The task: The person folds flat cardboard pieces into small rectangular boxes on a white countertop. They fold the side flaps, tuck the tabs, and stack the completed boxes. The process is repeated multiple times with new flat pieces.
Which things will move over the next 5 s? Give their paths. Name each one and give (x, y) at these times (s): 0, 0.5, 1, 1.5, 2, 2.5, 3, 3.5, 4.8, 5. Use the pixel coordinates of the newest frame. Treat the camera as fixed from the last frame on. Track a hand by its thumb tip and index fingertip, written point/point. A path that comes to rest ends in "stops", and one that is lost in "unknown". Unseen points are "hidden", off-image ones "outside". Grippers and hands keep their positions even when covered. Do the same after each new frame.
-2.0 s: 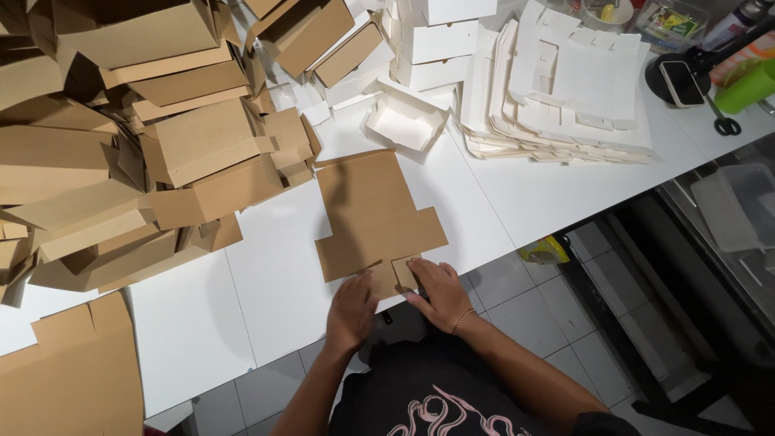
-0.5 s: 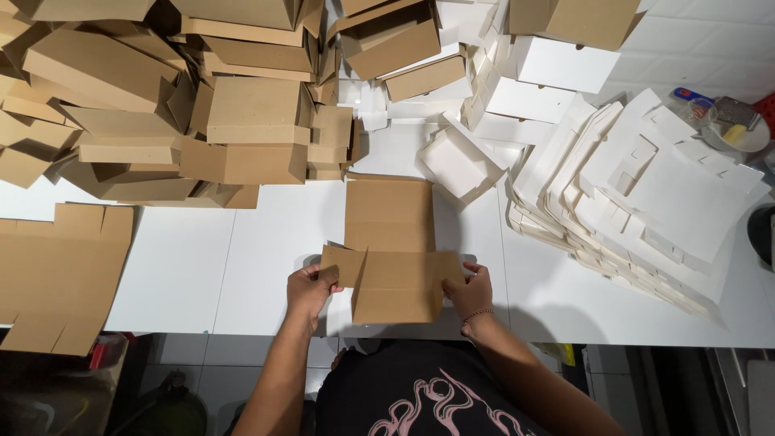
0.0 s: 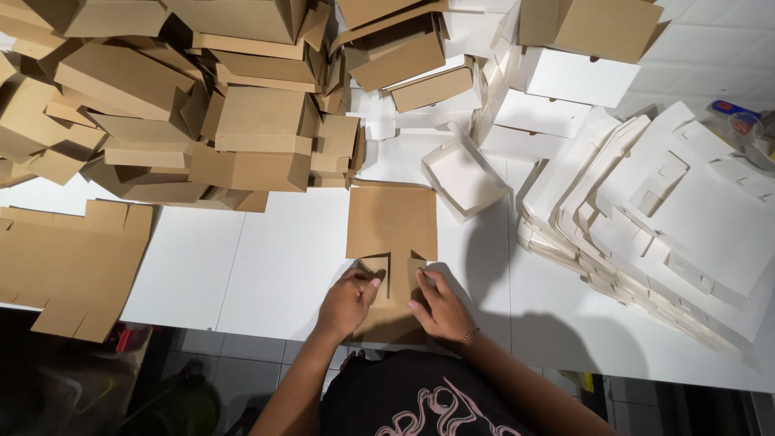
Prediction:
brown cardboard box blank: (392, 260) (394, 260) (392, 256) (392, 253) (386, 257) (374, 270) (367, 281) (357, 288) (372, 296) (377, 298)
left hand: (378, 280)/(379, 289) (370, 280)/(377, 277) (305, 314)/(322, 309) (358, 335)/(362, 327) (351, 335)/(350, 333) (331, 325)/(309, 333) (324, 314)/(306, 332) (317, 319)/(306, 334) (326, 264)/(324, 266) (337, 259)/(326, 248)
right hand: (411, 302)/(417, 270) (399, 340)/(408, 277) (407, 351)/(420, 295) (410, 341)/(407, 326) (404, 336)/(409, 325) (397, 334)/(403, 340) (383, 336)/(388, 351) (397, 337)/(397, 354) (419, 305)/(429, 303) (413, 297)/(433, 283)

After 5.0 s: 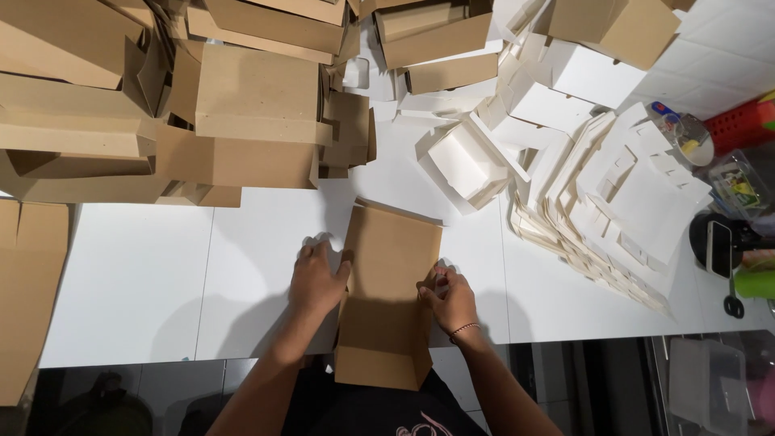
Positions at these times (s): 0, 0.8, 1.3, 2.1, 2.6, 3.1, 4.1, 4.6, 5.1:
brown cardboard box blank: (387, 294) (390, 296) (401, 285) (405, 278) (410, 282) (401, 279) (398, 281) (404, 281) (413, 284)
left hand: (347, 258)/(327, 244) (360, 273)/(350, 267) (351, 274)/(349, 271) (379, 278)/(378, 275) (391, 301)/(383, 279) (372, 240)/(349, 230) (360, 238)/(349, 235) (374, 253)/(367, 232) (355, 346)/(340, 319)
right hand: (423, 289)/(438, 272) (429, 287)/(441, 278) (434, 263)/(441, 256) (423, 270)/(420, 259) (432, 280)/(434, 267) (434, 247)/(433, 235) (427, 236)/(426, 218) (420, 241)/(418, 224) (484, 317)/(483, 290)

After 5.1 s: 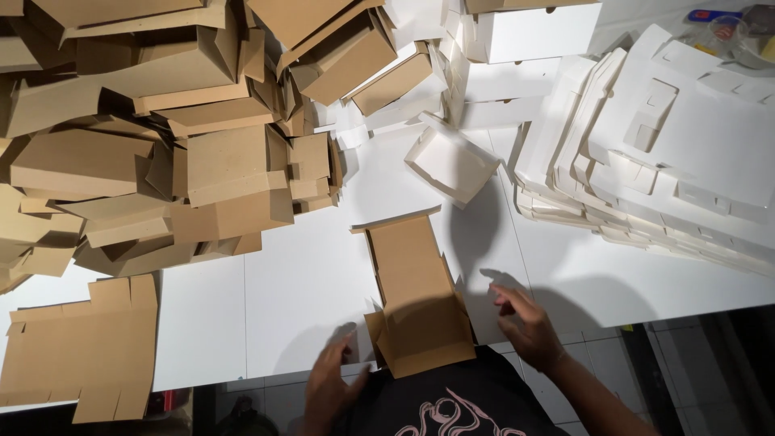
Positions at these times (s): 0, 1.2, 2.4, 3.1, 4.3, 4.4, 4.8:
brown cardboard box blank: (415, 293) (395, 281) (395, 311) (393, 306) (403, 293) (403, 293) (401, 300)
left hand: (369, 360)/(353, 336) (363, 330)/(361, 342) (352, 331)/(349, 350) (353, 312)/(362, 324) (392, 348)/(374, 294) (389, 354)/(373, 290) (329, 315)/(333, 271)
right hand: (497, 316)/(489, 287) (441, 332)/(444, 347) (443, 330)/(436, 323) (435, 310)/(427, 297) (438, 338)/(437, 282) (443, 337)/(435, 286) (471, 281)/(447, 250)

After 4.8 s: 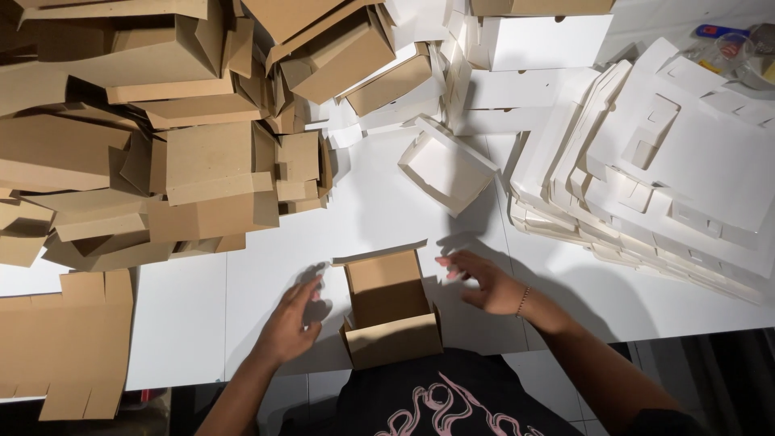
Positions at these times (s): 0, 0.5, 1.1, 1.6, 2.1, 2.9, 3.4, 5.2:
brown cardboard box blank: (389, 309) (390, 306) (393, 305) (397, 307) (395, 322) (409, 337) (412, 330) (542, 199)
left hand: (314, 320)/(321, 276) (345, 267)/(345, 267) (349, 274)/(344, 261) (332, 287)/(354, 269) (377, 350)/(353, 301) (372, 318)/(378, 293) (385, 323)/(382, 314) unknown
right hand: (461, 293)/(439, 261) (417, 256)/(417, 254) (419, 259)/(421, 251) (453, 269)/(435, 264) (430, 332)/(436, 290) (445, 301)/(436, 303) (447, 311)/(434, 297) (587, 216)/(581, 179)

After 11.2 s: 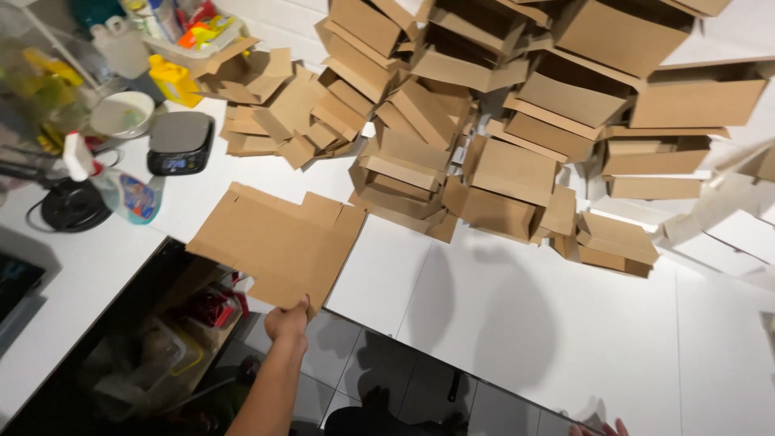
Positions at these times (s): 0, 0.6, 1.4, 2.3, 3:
brown cardboard box blank: (279, 246) (263, 242) (527, 356) (587, 371) (590, 357)
left hand: (307, 297)/(292, 307) (273, 293)/(273, 291) (525, 411)/(503, 405) (574, 414)/(554, 379) outside/(606, 428)
right hand: (564, 416)/(602, 406) (525, 390)/(545, 372) (592, 414)/(591, 398) outside/(646, 427) outside/(606, 431)

